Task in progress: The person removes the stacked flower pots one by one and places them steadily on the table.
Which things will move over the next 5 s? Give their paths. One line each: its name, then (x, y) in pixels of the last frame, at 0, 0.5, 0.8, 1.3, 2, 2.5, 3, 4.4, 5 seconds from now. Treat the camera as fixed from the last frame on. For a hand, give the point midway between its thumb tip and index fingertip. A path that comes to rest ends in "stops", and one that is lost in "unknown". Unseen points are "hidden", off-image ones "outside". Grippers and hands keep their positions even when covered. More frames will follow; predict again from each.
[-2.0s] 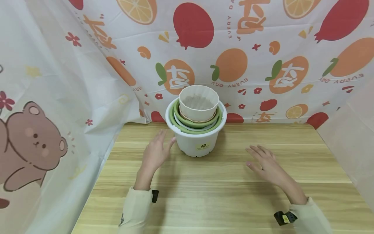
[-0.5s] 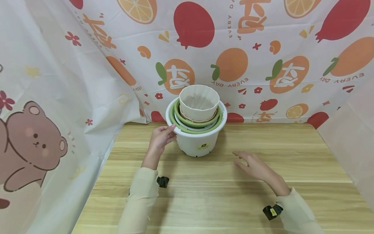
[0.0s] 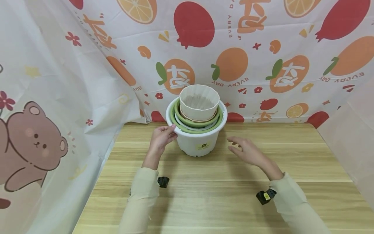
right hand: (218, 144) (218, 128) (217, 122) (214, 112) (209, 101) (207, 97) (206, 98) (211, 99) (212, 95)

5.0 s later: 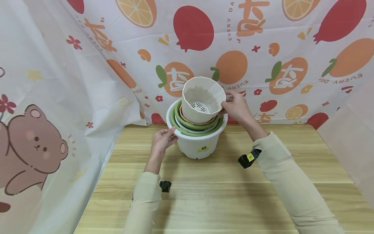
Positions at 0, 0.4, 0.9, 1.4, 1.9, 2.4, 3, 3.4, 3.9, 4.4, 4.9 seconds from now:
small white fluted flower pot: (203, 100) (206, 98) (214, 95) (225, 93) (236, 95) (247, 98) (253, 104) (254, 111) (250, 124) (244, 133) (243, 136)
right hand: (212, 97) (217, 95) (225, 92) (235, 90) (247, 92) (259, 94) (263, 101) (265, 110) (258, 122) (253, 130) (250, 134)

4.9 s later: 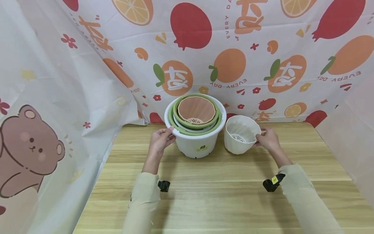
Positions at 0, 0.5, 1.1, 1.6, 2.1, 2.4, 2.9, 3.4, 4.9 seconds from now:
small white fluted flower pot: (241, 135) (240, 136) (238, 137) (237, 136) (236, 134) (236, 132) (235, 130) (234, 127) (232, 127)
right hand: (249, 133) (247, 134) (244, 134) (244, 134) (244, 133) (243, 132) (241, 131) (240, 129) (238, 128)

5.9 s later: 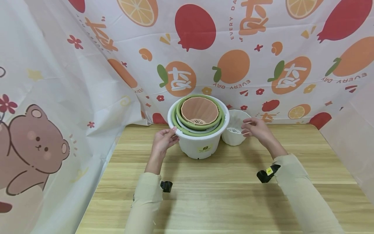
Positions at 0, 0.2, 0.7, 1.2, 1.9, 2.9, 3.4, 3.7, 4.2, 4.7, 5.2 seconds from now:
right hand: (233, 124) (231, 121) (226, 117) (222, 114) (218, 111) (211, 108) (209, 108) (208, 108) stops

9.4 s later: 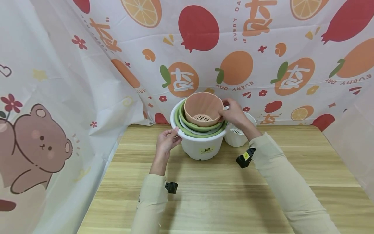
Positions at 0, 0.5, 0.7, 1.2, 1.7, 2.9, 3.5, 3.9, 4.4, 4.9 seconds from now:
pink fluted flower pot: (204, 109) (205, 108) (205, 107) (207, 105) (209, 102) (221, 98) (237, 102) (248, 108) (255, 118) (260, 131)
right hand: (210, 107) (212, 105) (213, 104) (215, 101) (218, 98) (234, 93) (250, 95) (262, 99) (270, 110) (272, 125)

